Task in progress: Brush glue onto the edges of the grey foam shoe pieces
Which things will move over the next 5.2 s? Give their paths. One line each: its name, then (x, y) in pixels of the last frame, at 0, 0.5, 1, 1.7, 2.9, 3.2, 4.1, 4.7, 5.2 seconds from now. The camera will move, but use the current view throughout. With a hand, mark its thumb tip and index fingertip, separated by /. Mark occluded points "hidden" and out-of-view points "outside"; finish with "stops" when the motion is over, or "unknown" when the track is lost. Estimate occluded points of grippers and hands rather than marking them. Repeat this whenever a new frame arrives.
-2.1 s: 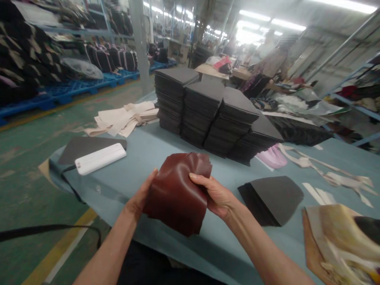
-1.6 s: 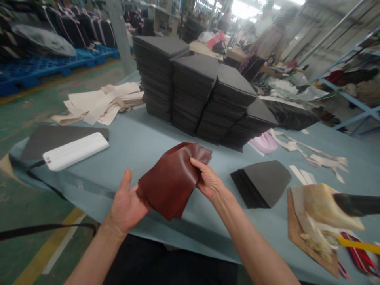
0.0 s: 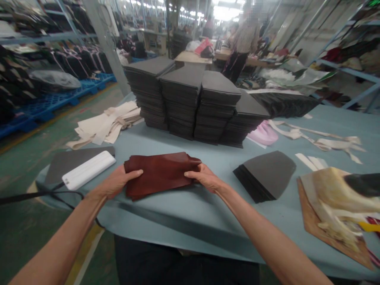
stack of brown leather pieces with dark grey backs: (160, 174) (158, 164) (154, 167) (156, 165) (155, 166) (154, 166) (148, 165) stops
left hand: (147, 171)/(147, 164) (143, 160)/(141, 155) (141, 163)/(139, 159) (141, 163)/(143, 160) (116, 170)/(130, 160) (124, 176)/(135, 162) (135, 185)/(138, 181) stops
right hand: (184, 174)/(181, 167) (179, 165)/(177, 158) (175, 167)/(178, 165) (175, 166)/(180, 165) (192, 169)/(177, 161) (189, 173)/(173, 163) (160, 169)/(160, 156) (149, 167)/(148, 151) (156, 159)/(149, 149)

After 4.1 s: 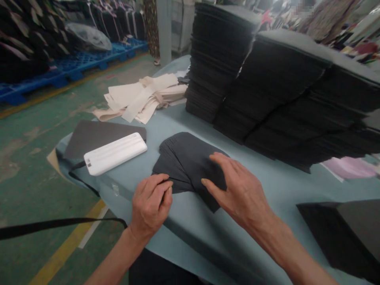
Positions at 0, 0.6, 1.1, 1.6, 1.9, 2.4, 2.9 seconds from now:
stack of brown leather pieces with dark grey backs: (189, 165) (181, 161) (182, 164) (211, 145) (244, 140) (280, 147) hidden
left hand: (167, 187)/(173, 185) (167, 186)/(172, 181) (169, 185)/(172, 181) (168, 185)/(172, 180) (168, 184)/(171, 180) (166, 184)/(167, 183) (184, 174)/(184, 161)
right hand: (205, 177)/(208, 157) (183, 164)/(186, 143) (196, 157)/(186, 140) (210, 140)/(210, 137) (243, 136)/(247, 135) (281, 145)/(283, 142) unknown

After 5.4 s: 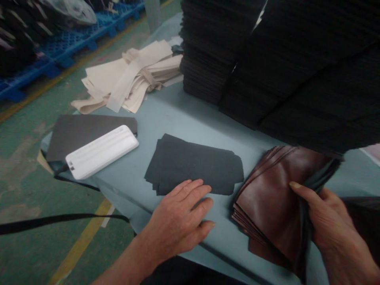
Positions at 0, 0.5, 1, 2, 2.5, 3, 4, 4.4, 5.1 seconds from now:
stack of brown leather pieces with dark grey backs: hidden (279, 201) (281, 201) (312, 221) (296, 213) (309, 224) (231, 146) (192, 169) (195, 163)
left hand: (212, 218)/(212, 204) (216, 208)/(219, 195) (197, 197)/(202, 190) (334, 202)/(279, 178) (322, 201)/(287, 182) (336, 250)/(279, 204) (185, 167)/(203, 127) (180, 185)/(190, 163) (176, 191)/(191, 165)

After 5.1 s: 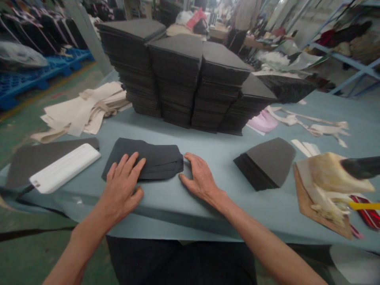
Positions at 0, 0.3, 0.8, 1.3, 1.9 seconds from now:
left hand: (137, 183)/(145, 161) (141, 176)/(148, 160) (138, 172)/(146, 153) (131, 176)/(142, 157) (141, 178)/(143, 156)
right hand: (182, 175)/(182, 157) (179, 169)/(178, 158) (174, 167)/(174, 157) (174, 170)/(172, 164) (173, 168)/(173, 163)

